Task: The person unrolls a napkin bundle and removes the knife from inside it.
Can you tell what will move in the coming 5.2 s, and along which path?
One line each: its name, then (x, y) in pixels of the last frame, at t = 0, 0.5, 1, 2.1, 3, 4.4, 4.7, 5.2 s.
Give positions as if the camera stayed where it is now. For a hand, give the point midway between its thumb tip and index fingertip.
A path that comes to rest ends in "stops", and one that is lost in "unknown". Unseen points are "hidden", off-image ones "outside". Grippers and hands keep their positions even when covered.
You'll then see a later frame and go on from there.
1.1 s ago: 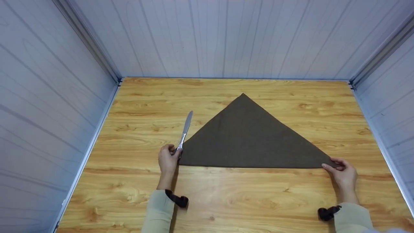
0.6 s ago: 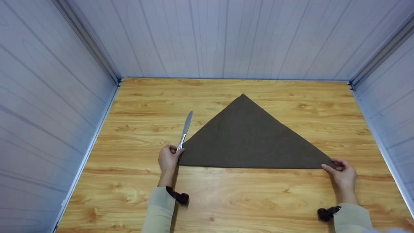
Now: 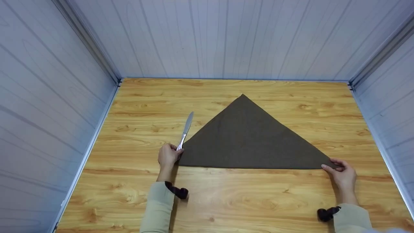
silver table knife: (184, 134) (184, 135) (184, 135) (196, 136) (223, 134) (264, 133) (270, 131) (278, 130)
left hand: (178, 149) (178, 149) (177, 149) (192, 150) (221, 149) (261, 145) (268, 144) (276, 142)

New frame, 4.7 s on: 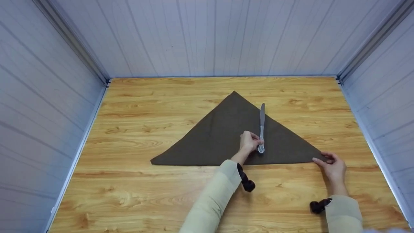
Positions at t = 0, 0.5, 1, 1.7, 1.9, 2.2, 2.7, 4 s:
silver table knife: (262, 127) (270, 126) (274, 121) (275, 113) (275, 110) (276, 108) (277, 104) (276, 103)
left hand: (260, 140) (268, 137) (271, 131) (273, 124) (274, 121) (277, 119) (278, 116) (271, 124)

